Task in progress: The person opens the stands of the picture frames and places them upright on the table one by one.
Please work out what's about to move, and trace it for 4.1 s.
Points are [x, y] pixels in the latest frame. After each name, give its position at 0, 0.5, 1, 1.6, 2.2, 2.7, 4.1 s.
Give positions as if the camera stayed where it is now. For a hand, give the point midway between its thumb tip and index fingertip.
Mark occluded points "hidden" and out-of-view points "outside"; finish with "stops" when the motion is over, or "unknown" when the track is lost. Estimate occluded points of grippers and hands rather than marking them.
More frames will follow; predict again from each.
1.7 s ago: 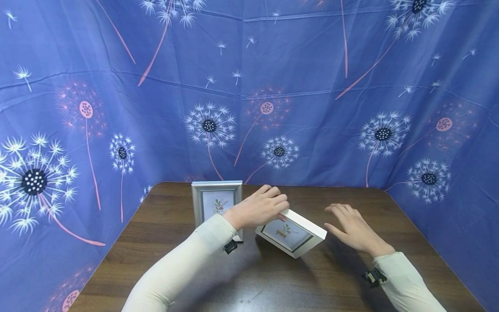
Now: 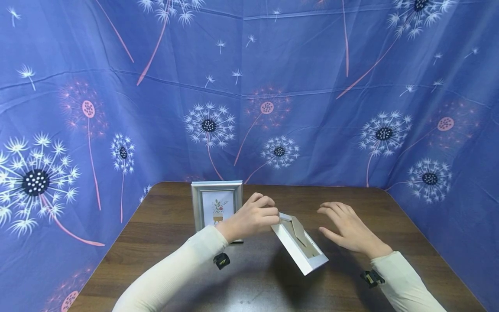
right hand: [326, 222] [322, 224] [318, 227] [312, 229] [311, 229] [310, 230] [316, 228]

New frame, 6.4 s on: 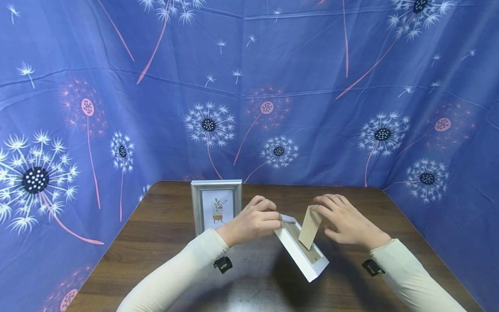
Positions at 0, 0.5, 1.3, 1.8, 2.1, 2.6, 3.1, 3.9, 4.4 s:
white picture frame: [302, 248] [299, 247] [297, 243] [297, 241] [297, 240] [297, 238] [295, 236] [292, 231] [292, 230]
right hand: [325, 220] [331, 216] [340, 216] [343, 219] [345, 220] [344, 223] [342, 224] [339, 230] [333, 237]

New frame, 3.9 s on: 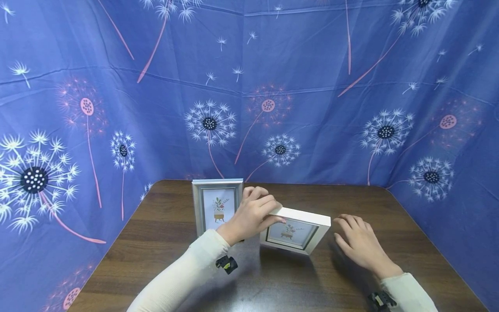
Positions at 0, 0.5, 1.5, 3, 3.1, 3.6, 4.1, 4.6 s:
white picture frame: [294, 231] [294, 230] [293, 228] [293, 224] [293, 223] [289, 224] [286, 225] [285, 228]
right hand: [342, 230] [336, 237] [322, 241] [321, 236] [321, 236] [317, 236] [313, 237] [310, 240]

